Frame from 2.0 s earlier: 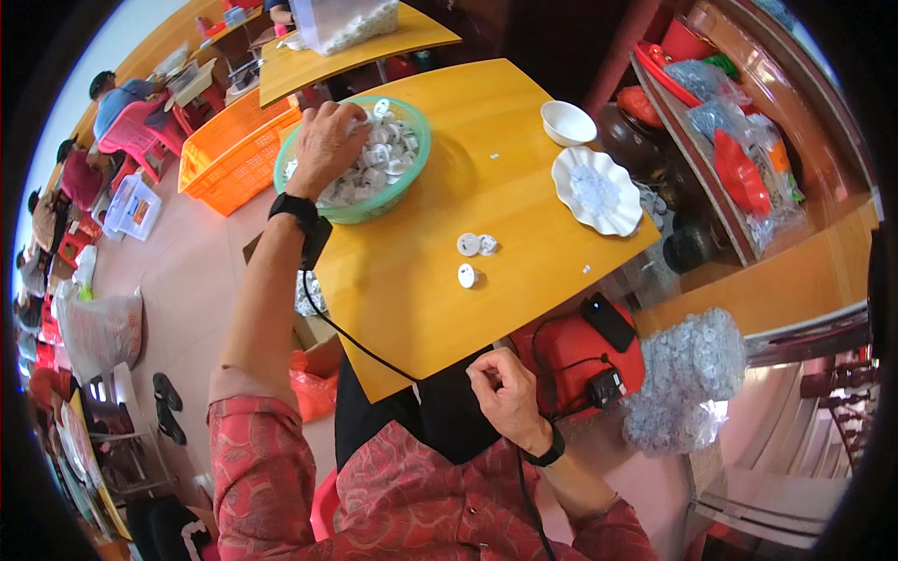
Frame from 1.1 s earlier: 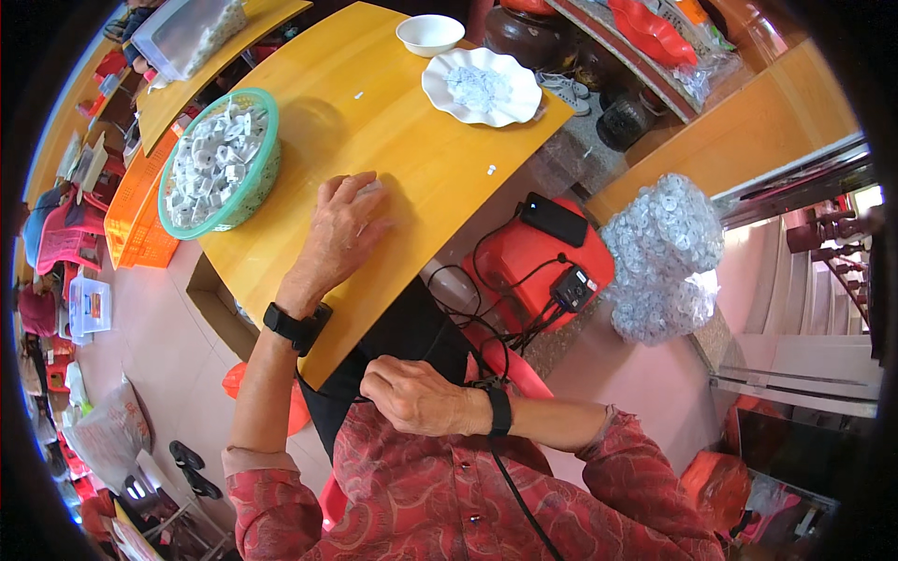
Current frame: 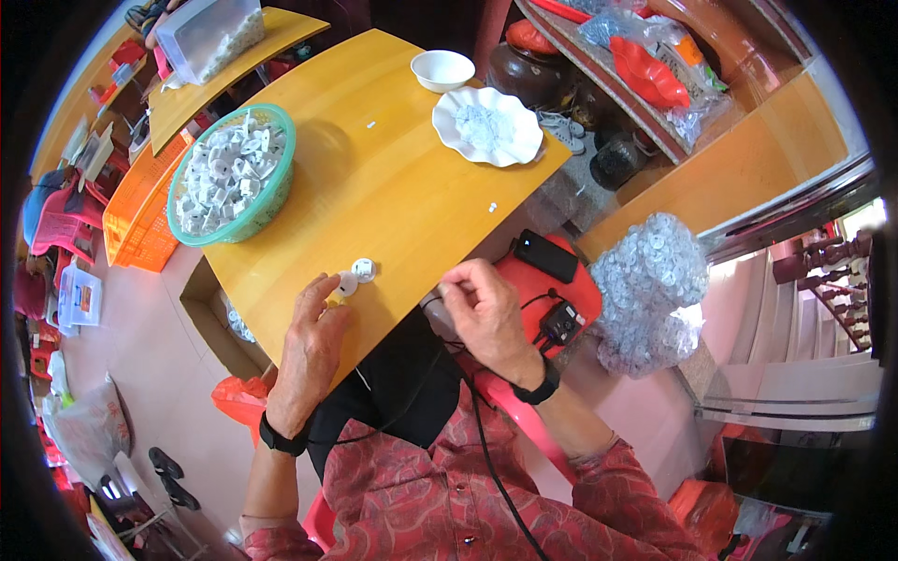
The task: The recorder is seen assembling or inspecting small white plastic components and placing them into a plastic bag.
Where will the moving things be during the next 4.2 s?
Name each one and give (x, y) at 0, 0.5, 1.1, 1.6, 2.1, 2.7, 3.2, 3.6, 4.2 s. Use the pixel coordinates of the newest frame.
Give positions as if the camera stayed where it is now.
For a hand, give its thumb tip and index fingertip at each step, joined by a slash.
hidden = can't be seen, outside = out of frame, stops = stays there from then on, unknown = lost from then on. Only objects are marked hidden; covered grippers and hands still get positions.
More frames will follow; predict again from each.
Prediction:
white round plastic component: hidden (348, 345) (372, 352) (364, 343) (364, 341) (377, 335) (382, 330) (376, 324) (370, 324)
tiny white plastic insert: hidden hidden hidden hidden (461, 184) (390, 256) (390, 256) (401, 276) (410, 304)
left hand: (344, 321)/(347, 310) (340, 338)/(342, 332) (366, 346)/(368, 337) (356, 334)/(360, 330) (352, 332)/(360, 326) (358, 329)/(372, 316) (369, 332)/(374, 313) (358, 327)/(369, 307) (350, 329)/(364, 308)
right hand: (448, 284)/(451, 279) (501, 147)/(506, 143) (495, 139)/(506, 138) (501, 131)/(506, 133) (470, 178)/(475, 181) (440, 247)/(444, 244) (414, 259)/(406, 252) (427, 294)/(406, 277) (412, 309)/(410, 304)

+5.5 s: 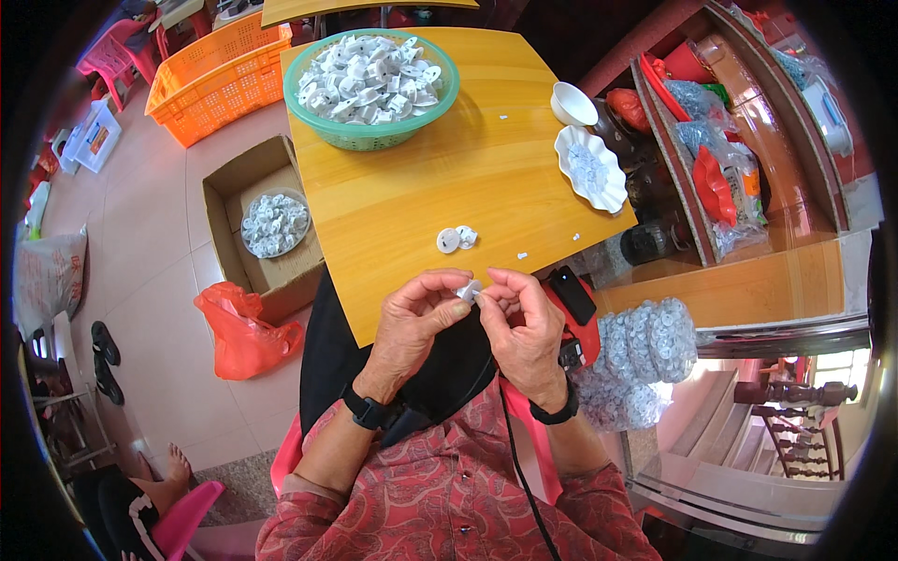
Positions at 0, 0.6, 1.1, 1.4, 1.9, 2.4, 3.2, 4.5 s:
white round plastic component: (469, 290) (465, 290) (460, 292) (417, 219) hidden hidden hidden hidden
white round plastic component: (448, 240) (448, 240) (448, 240) (448, 240) (448, 240) (453, 258) (463, 289) (462, 298)
left hand: (463, 308)/(461, 280) (463, 308)/(461, 282) (465, 308)/(463, 285) (416, 215)/(417, 212) (434, 174)/(417, 162) (439, 258)/(432, 247) (452, 299)/(457, 269) (462, 316)/(463, 282)
right hand: (486, 298)/(494, 273) (484, 296)/(493, 271) (475, 295)/(488, 279) (492, 291)/(502, 279) (528, 289)/(534, 284) (524, 285)/(523, 258) (484, 294)/(485, 286) (477, 303)/(488, 298)

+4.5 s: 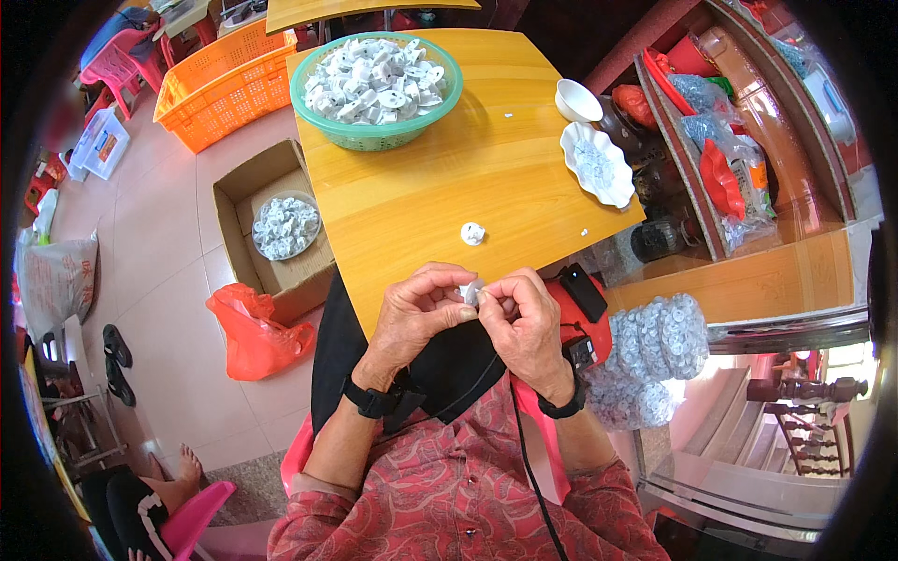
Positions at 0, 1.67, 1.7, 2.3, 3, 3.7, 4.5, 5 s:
tiny white plastic insert: hidden hidden hidden hidden hidden (551, 224) (497, 255) (493, 256)
left hand: (470, 312)/(471, 278) (379, 86)/(352, 74) (381, 87)/(350, 74) (393, 173)/(388, 160) (447, 252)/(440, 244) (472, 251)/(479, 218) (487, 261)/(492, 256) (481, 262)/(478, 266)
right hand: (485, 298)/(496, 293) (516, 288)/(522, 287) (521, 286)/(527, 285) (583, 207)/(597, 185) (585, 200)/(586, 190) (551, 222)/(544, 223) (507, 256)/(498, 251) (503, 264)/(498, 254)

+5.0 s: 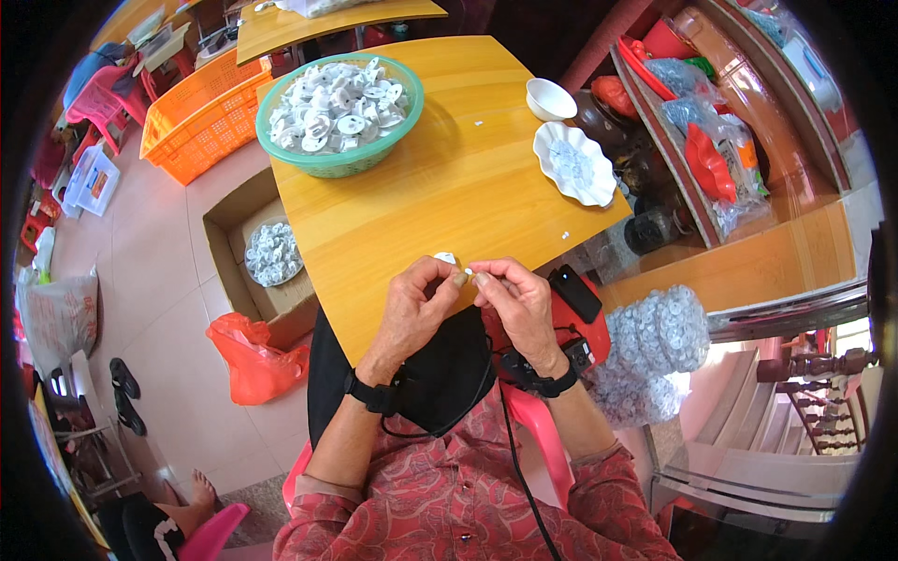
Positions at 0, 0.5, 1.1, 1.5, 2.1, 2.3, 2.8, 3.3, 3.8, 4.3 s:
white round plastic component: (445, 259) (445, 259) (445, 269) (445, 276) (450, 291) (450, 292) (447, 293) (447, 296) (441, 298) (436, 294)
tiny white plastic insert: (469, 271) (471, 283) (474, 296) (474, 292) (459, 292) hidden hidden hidden hidden hidden
left hand: (457, 278)/(455, 282) (461, 297)/(454, 293) (450, 277)/(451, 254) (424, 273)/(441, 249) (429, 292)/(445, 271) (430, 292)/(443, 271) (434, 294)/(444, 275) (441, 297)/(448, 277) (429, 296)/(442, 277) (416, 290)/(433, 271)
right hand: (479, 278)/(474, 268) (478, 294)/(480, 296) (484, 296)/(486, 298) (484, 297)/(492, 291) (467, 294)/(476, 288) (466, 296)/(475, 287) (461, 296)/(471, 289) (459, 296)/(466, 291) (457, 297)/(465, 294) (455, 288)/(459, 288)

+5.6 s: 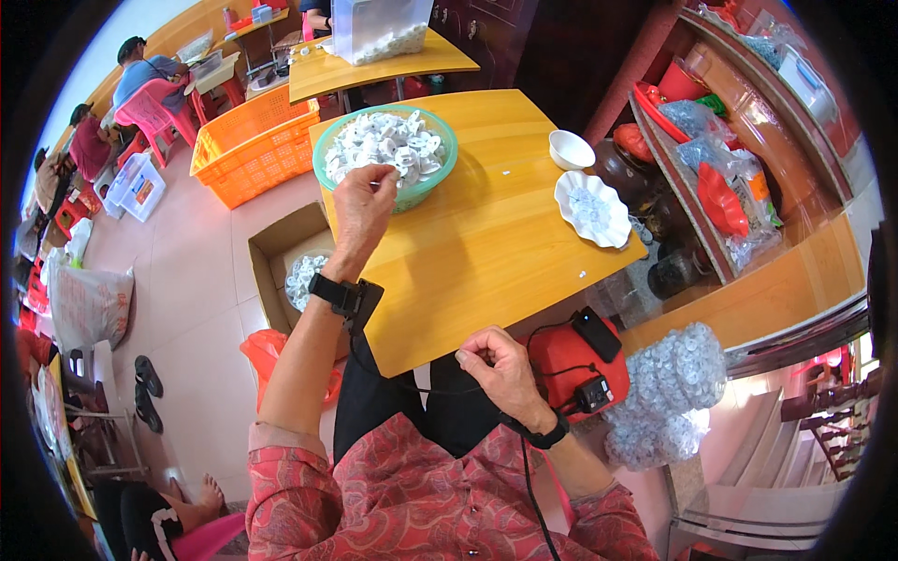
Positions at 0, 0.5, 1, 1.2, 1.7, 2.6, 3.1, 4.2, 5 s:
red plastic bag: (269, 365) (269, 365) (269, 365) (269, 365) (269, 365) (269, 365) (269, 370) (208, 378) (171, 423)
left hand: (395, 173)/(392, 170) (408, 178)/(408, 162) (393, 291)/(394, 283) (390, 295)/(393, 286) (405, 305)/(406, 294) (336, 347)/(338, 363) (331, 353)/(329, 365) (264, 367)/(263, 355) (403, 459)/(420, 450)
right hand: (462, 354)/(468, 351) (452, 392)/(458, 384) outside outside (535, 558)/(555, 542) (482, 377)/(521, 375) (466, 419)/(476, 404) (426, 435)/(425, 425) (315, 404)/(300, 403)

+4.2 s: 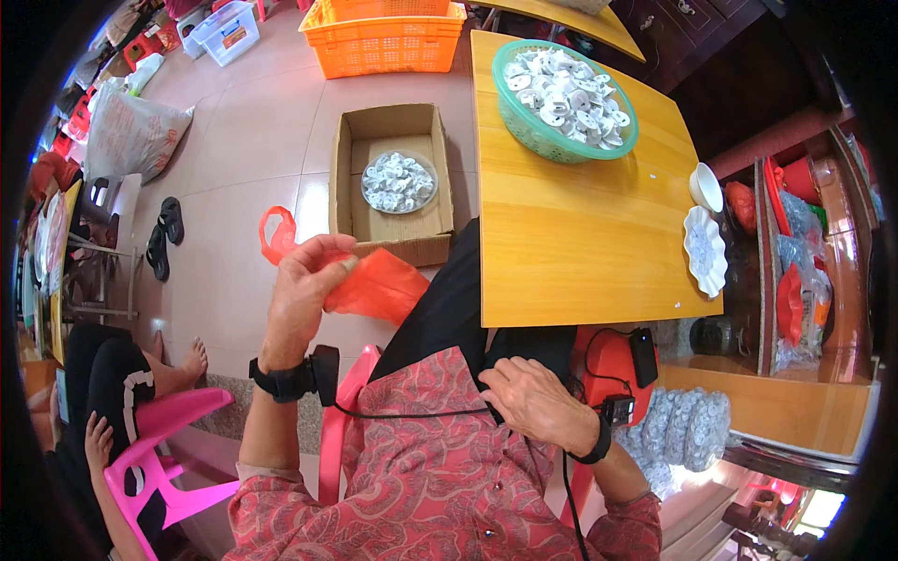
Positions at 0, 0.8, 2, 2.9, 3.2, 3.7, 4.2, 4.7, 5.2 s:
red plastic bag: (368, 283) (280, 341) (282, 382) (346, 341) (354, 342) (297, 429) (295, 429) (315, 388) (394, 351)
clear plastic bag: hidden hidden hidden (425, 339) (414, 327) (384, 296) (427, 311) (495, 337) (539, 345)
left hand: (348, 260)/(349, 244) (478, 419)/(499, 414) (464, 421)/(486, 388) (416, 330)/(394, 325) (400, 315)/(397, 309) (375, 302)/(376, 290) (413, 321)/(413, 304) (415, 319)/(419, 298) (420, 280)/(428, 286)
right hand: (493, 396)/(496, 385) (405, 326)/(388, 320) (420, 306)/(426, 299) (460, 273)/(464, 271) (462, 273)/(466, 272) (464, 274)/(452, 262) (421, 324)/(418, 306) (496, 335)/(494, 309) (616, 344)/(606, 329)

